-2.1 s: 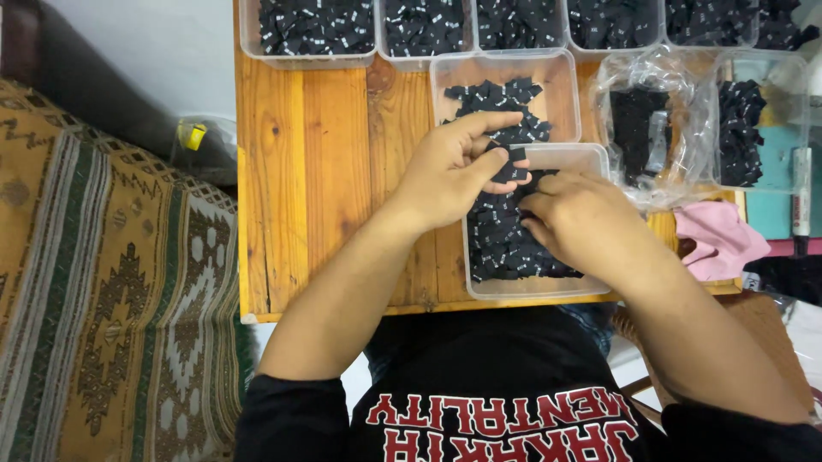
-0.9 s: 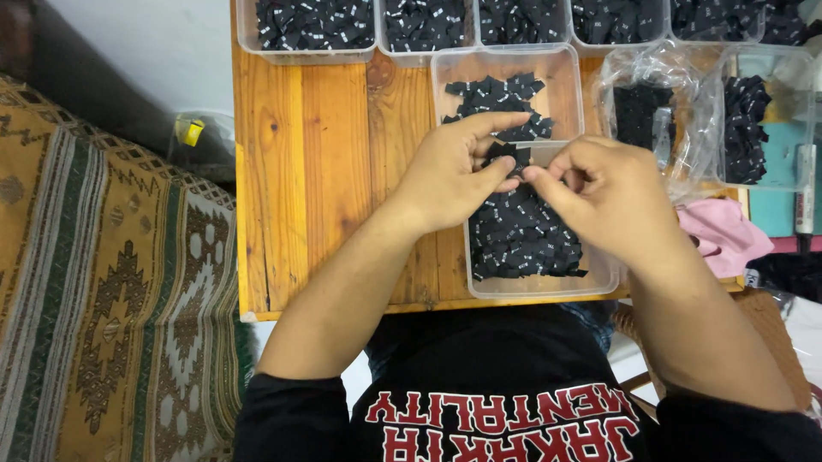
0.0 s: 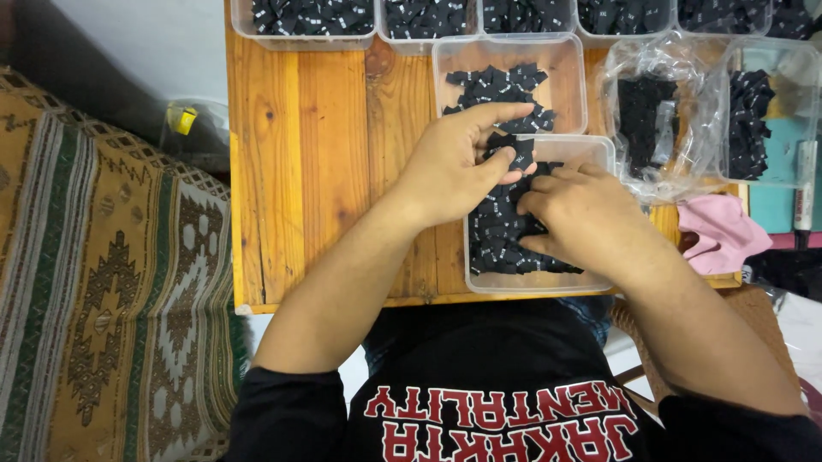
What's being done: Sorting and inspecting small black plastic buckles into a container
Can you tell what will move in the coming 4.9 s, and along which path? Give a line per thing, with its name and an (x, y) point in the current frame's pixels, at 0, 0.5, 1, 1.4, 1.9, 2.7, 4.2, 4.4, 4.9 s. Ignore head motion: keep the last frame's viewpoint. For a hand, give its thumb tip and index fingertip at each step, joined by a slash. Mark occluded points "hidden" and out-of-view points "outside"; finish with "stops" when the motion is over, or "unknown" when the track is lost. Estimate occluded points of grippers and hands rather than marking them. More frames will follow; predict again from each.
right hand: (527, 241)/(531, 215) (531, 228)/(534, 222) (549, 218)/(555, 214) (531, 175)/(537, 171) (529, 165)/(542, 158) (518, 220)/(519, 215) (542, 207)/(542, 205) (542, 208)/(538, 208) (548, 200)/(539, 194)

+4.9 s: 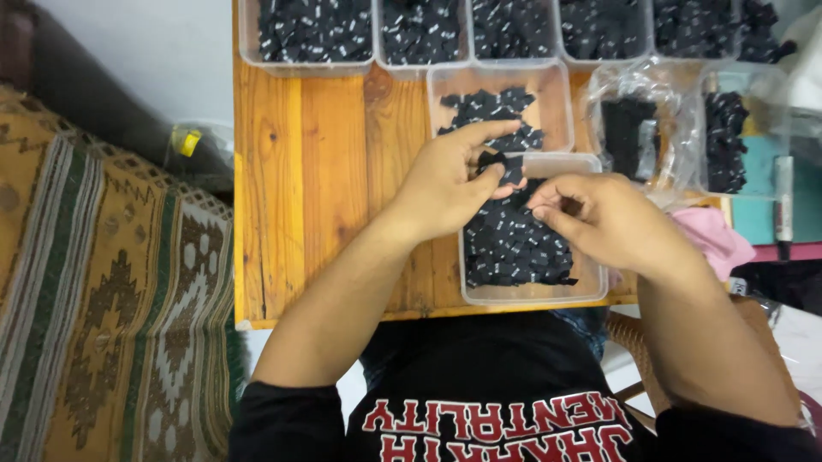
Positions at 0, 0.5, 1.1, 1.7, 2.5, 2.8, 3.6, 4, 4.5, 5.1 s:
bunch of small black tags: (503, 167) (505, 161) (511, 168) (513, 168) (510, 160) (499, 157) (496, 155) (493, 149) (494, 150) (485, 139)
single small black tag: (528, 209) (556, 199) outside (762, 41) hidden hidden hidden hidden hidden hidden
left hand: (501, 166)/(522, 125) (508, 165)/(526, 117) (512, 169)/(525, 124) (514, 170)/(525, 129) (512, 161)/(516, 110) (500, 158)/(505, 112) (498, 157)/(504, 110) (492, 152)/(495, 104) (494, 153)/(496, 105) (485, 141)/(487, 94)
right hand: (538, 213)/(530, 208) (562, 214)/(558, 199) outside (764, 50)/(766, 37) (701, 152)/(691, 131) (574, 196)/(562, 187) (533, 214)/(547, 223) (506, 252)/(508, 239) (507, 236)/(516, 233) (503, 229)/(513, 229)

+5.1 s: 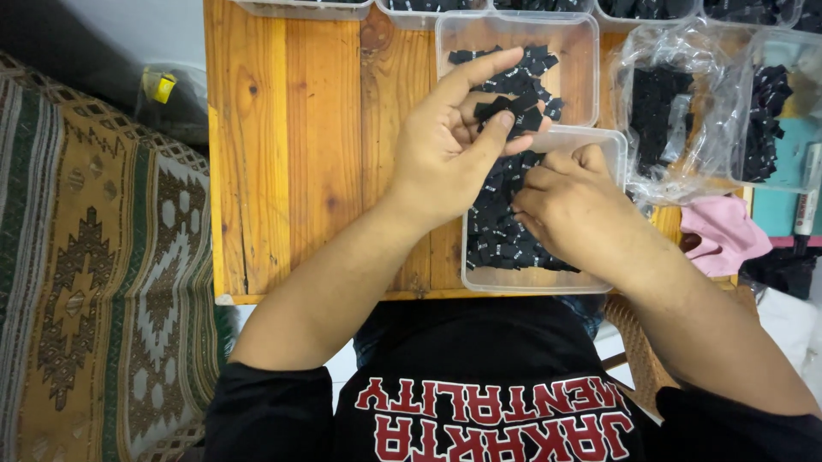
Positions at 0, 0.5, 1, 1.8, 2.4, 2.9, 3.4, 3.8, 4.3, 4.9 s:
bunch of small black tags: (511, 112) (521, 132) (516, 133) (516, 135) (517, 135) (522, 139) (522, 146) (524, 152) (525, 143) (526, 140)
left hand: (511, 114)/(521, 55) (522, 139)/(541, 80) (523, 137)/(537, 83) (519, 136)/(534, 78) (519, 138)/(536, 80) (523, 144)/(547, 96) (534, 157)/(557, 104) (527, 159)/(551, 105) (528, 154)/(548, 97) (527, 151)/(550, 93)
right hand: (515, 210)/(526, 211) (561, 164)/(564, 171) (529, 145)/(547, 148) (497, 232)/(489, 230) (497, 240)/(492, 234) (531, 182)/(544, 173) (539, 155)/(555, 158) (563, 148)/(594, 140) (582, 249)/(566, 238) (556, 248)/(577, 233)

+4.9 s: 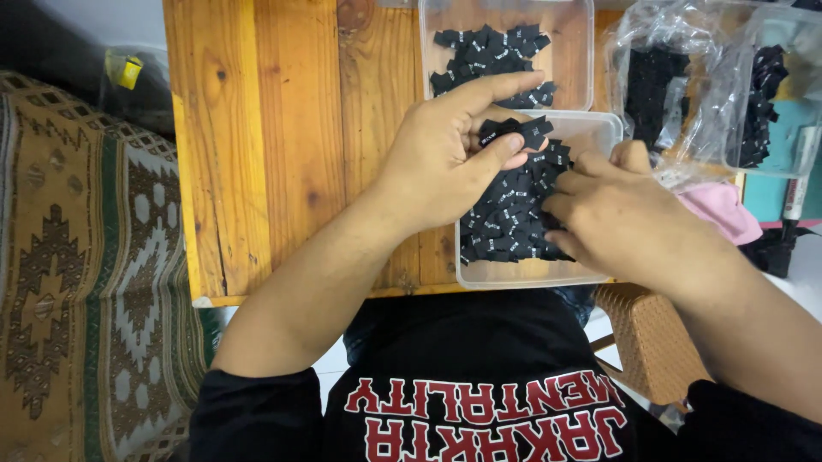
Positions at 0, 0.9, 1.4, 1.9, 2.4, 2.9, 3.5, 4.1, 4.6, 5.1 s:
bunch of small black tags: (518, 131) (519, 143) (503, 138) (496, 144) (507, 134) (508, 134) (506, 148) (511, 142) (512, 141) (514, 148)
left hand: (519, 143)/(544, 79) (525, 157)/(547, 90) (535, 166)/(545, 88) (533, 166)/(542, 95) (517, 139)/(533, 83) (519, 141)/(536, 84) (523, 150)/(545, 100) (523, 152)/(539, 91) (522, 150)/(539, 89) (527, 157)/(547, 100)
right hand: (548, 241)/(570, 225) (568, 155)/(549, 131) (550, 161)/(520, 122) (527, 162)/(523, 135) (555, 241)/(566, 230) (561, 228)/(581, 245) (548, 150)/(540, 142) (557, 213)/(559, 189) (536, 227)/(561, 239) (566, 194)/(573, 187)

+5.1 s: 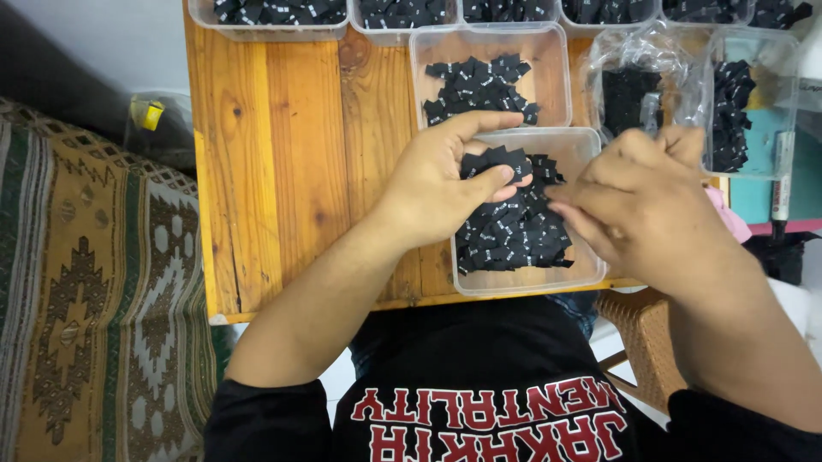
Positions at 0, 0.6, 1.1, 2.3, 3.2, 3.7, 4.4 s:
right hand: (549, 202)/(554, 195) (534, 188)/(505, 158) (575, 240)/(597, 246) (530, 190)/(513, 158) (582, 236)/(591, 246) (539, 195)/(544, 180) (546, 198)/(524, 179)

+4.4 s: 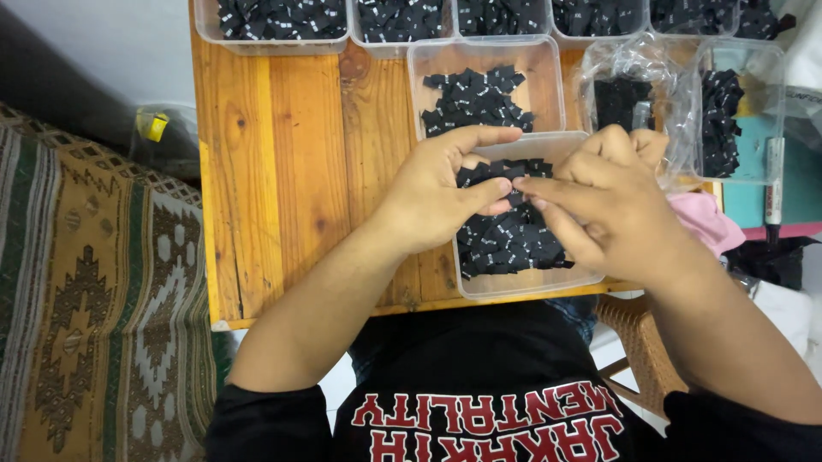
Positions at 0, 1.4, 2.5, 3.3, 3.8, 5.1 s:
left hand: (509, 186)/(524, 135) (508, 189)/(521, 130) (510, 178)/(517, 126) (505, 165)/(506, 112) (509, 175)/(518, 123) (506, 172)/(512, 121)
right hand: (541, 203)/(519, 184) (538, 207)/(537, 197) (519, 195)/(534, 196) (514, 220)/(524, 217) (532, 185)/(543, 194) (574, 229)/(579, 237)

